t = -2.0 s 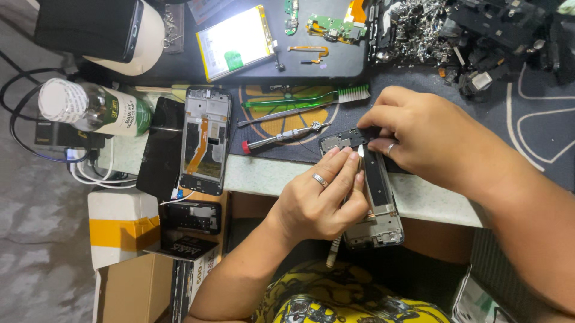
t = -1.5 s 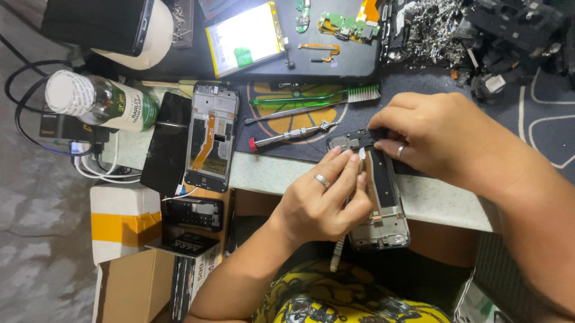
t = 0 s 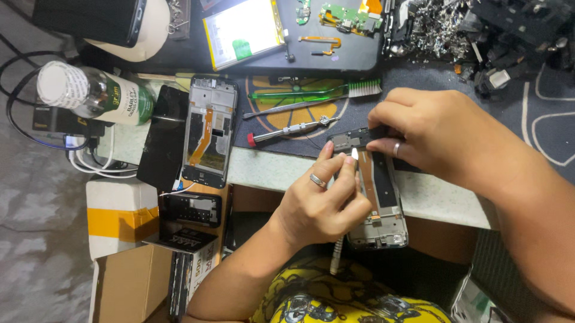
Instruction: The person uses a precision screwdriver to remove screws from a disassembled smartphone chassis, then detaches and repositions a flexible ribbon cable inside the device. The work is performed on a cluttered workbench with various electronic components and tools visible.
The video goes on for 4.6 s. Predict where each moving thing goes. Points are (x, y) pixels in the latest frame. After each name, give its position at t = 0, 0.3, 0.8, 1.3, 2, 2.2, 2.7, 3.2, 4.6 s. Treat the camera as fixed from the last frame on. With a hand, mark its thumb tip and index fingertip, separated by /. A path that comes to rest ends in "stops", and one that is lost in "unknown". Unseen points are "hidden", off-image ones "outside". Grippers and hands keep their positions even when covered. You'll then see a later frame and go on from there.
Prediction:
smartphone chassis with orange ribbon cable and green board: (374, 190) (371, 189) (367, 186) (389, 170) (411, 153) (411, 153) (401, 150) (399, 151) (398, 157)
silver precision craft knife: (340, 246) (336, 241) (298, 225) (382, 223) (377, 146) (389, 169) (374, 167) (370, 183) (378, 202)
small black phone speaker cover: (353, 139) (351, 135) (366, 108) (375, 97) (379, 105) (386, 113) hidden hidden hidden
left hand: (359, 191)/(356, 189) (354, 173)/(347, 185) (319, 189)/(332, 174) (348, 195)/(357, 177) (357, 130)/(364, 90) (357, 120)/(383, 99) (361, 117)/(356, 104) (363, 128)/(354, 115) (384, 143)/(367, 133)
right hand: (376, 150)/(381, 125) (381, 146)/(384, 129) (407, 111)/(400, 101) (435, 103)/(408, 93) (422, 115)/(409, 105) (415, 123)/(407, 116) (407, 128)/(393, 112) (392, 127)/(394, 115) (375, 125)/(392, 72)

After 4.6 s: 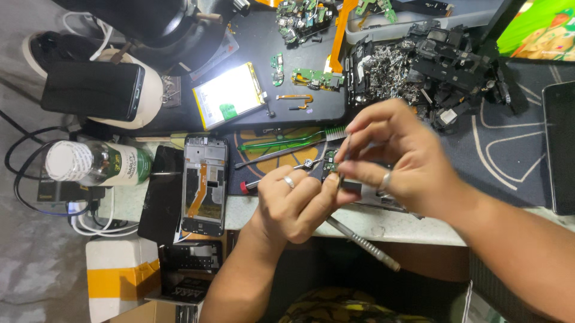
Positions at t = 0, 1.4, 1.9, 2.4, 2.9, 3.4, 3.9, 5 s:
smartphone chassis with orange ribbon cable and green board: (370, 194) (380, 194) (381, 190) (384, 188) (385, 188) (387, 185) (367, 180) (385, 183)
silver precision craft knife: (355, 237) (296, 258) (268, 263) (305, 230) (318, 230) (317, 229) (320, 220) (325, 217)
left hand: (354, 184)/(339, 178) (278, 268)/(277, 268) (316, 223)/(312, 209) (327, 203)/(320, 195) (329, 211)/(329, 197) (328, 209)/(327, 198) (338, 209)/(335, 199) (334, 209)/(336, 196)
right hand: (346, 168)/(354, 126) (355, 172)/(354, 155) (366, 158)/(362, 153) (366, 156)/(363, 149) (370, 156)/(361, 151) (380, 156)/(360, 147) (380, 214)/(382, 188) (416, 183)/(422, 178)

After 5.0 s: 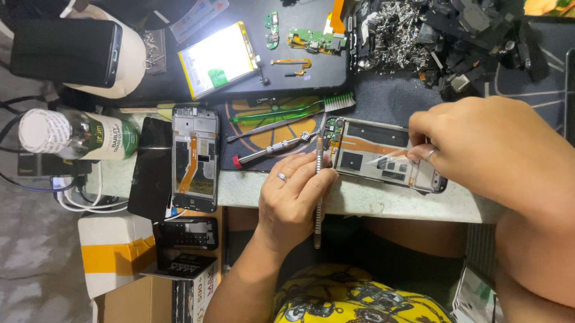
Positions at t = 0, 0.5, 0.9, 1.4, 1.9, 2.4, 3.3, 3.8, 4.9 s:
smartphone chassis with orange ribbon cable and green board: (385, 154) (382, 156) (369, 152) (376, 156) (378, 157) (380, 157) (387, 151) (387, 150) (387, 163)
silver precision craft knife: (319, 190) (317, 197) (311, 195) (272, 227) (276, 153) (271, 163) (276, 162) stops
left hand: (329, 182)/(331, 168) (327, 188)/(330, 174) (322, 183)/(325, 171) (282, 201)/(265, 194) (268, 148)/(264, 137) (258, 176)/(258, 171) (382, 190)/(384, 165) (383, 189)/(383, 177) (377, 167)/(376, 162)
right hand: (418, 153)/(424, 148) (411, 161)/(413, 151) (404, 189)/(398, 168) (412, 191)/(401, 177) (405, 192)/(405, 179) (414, 192)/(407, 183) (412, 190)/(408, 182) (410, 183)/(404, 174) (400, 177)/(387, 144)

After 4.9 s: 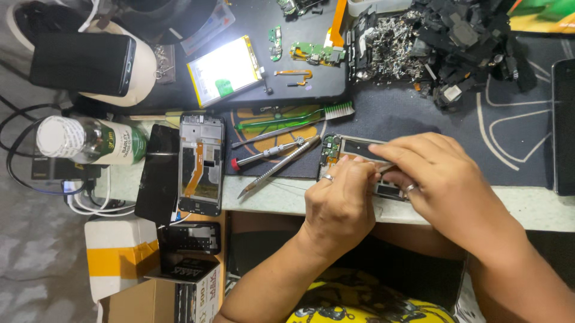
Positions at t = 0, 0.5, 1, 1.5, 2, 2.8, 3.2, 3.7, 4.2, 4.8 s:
smartphone chassis with orange ribbon cable and green board: (382, 166) (372, 165) (374, 165) (377, 153) (374, 184) (372, 179) (367, 177) (367, 175) (383, 174) (370, 151)
left hand: (373, 170)/(371, 166) (341, 169)/(337, 146) (352, 189)/(352, 183) (350, 183)/(350, 180) (353, 172)/(351, 176) (343, 151)/(339, 136) (341, 149)/(345, 143) (347, 157)/(351, 135) (345, 151)/(346, 140) (323, 147)/(316, 133)
right hand: (395, 179)/(382, 148) (385, 167)/(385, 160) (383, 172)/(382, 161) (369, 183)/(366, 171) (377, 173)/(373, 165) (397, 152)/(394, 136) (378, 167)/(377, 148) (371, 160)/(374, 141) (393, 149)/(403, 145) (392, 128)/(401, 104)

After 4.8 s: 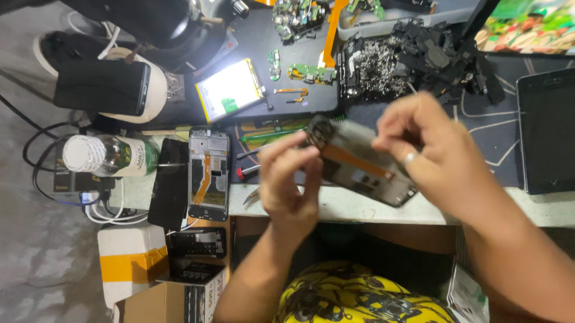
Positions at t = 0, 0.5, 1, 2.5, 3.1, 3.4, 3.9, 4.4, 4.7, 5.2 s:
smartphone chassis with orange ribbon cable and green board: (361, 161) (361, 107) (361, 112) (357, 123) (355, 109) (351, 110) (358, 106) (363, 99) (364, 100) (368, 94)
left hand: (319, 159)/(312, 146) (331, 80)/(331, 67) (328, 93)/(332, 81) (311, 90)/(317, 73) (313, 81)/(314, 75) (313, 79)/(316, 74) (301, 73)/(307, 58) (307, 88)/(303, 76) (310, 89)/(303, 79) (353, 113)/(345, 103)
right hand: (380, 141)/(387, 120) (343, 137)/(372, 47) (338, 135)/(369, 53) (382, 90)/(378, 86) (383, 82)/(366, 81) (371, 99)/(352, 89) (377, 88)/(362, 82) (381, 83)/(368, 76) (381, 82)/(369, 78) (386, 78)/(374, 76)

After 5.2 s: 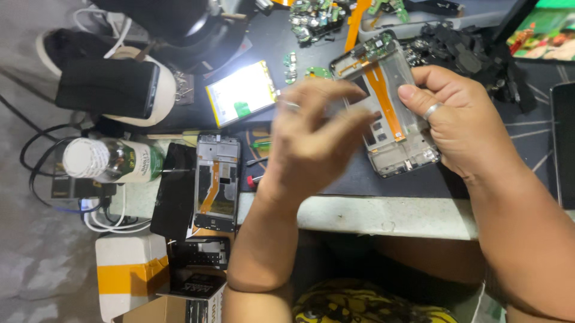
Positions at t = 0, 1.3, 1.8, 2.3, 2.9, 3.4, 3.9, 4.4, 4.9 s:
smartphone chassis with orange ribbon cable and green board: (385, 103) (386, 94) (383, 97) (382, 113) (378, 111) (377, 108) (377, 112) (378, 117) (380, 117)
left hand: (375, 122)/(368, 112) (396, 136)/(398, 124) (391, 127)/(390, 125) (382, 117)/(379, 110) (372, 110)/(366, 106) (386, 121)/(363, 66) (388, 120)/(376, 99) (380, 115)/(381, 95) (374, 111)/(377, 95)
right hand: (404, 87)/(392, 85) (406, 79)/(392, 76) (401, 85)/(385, 81) (389, 91)/(375, 87) (376, 116)/(374, 91) (385, 105)/(383, 85) (381, 111)/(377, 90) (379, 110)/(375, 94) (385, 105)/(376, 91)

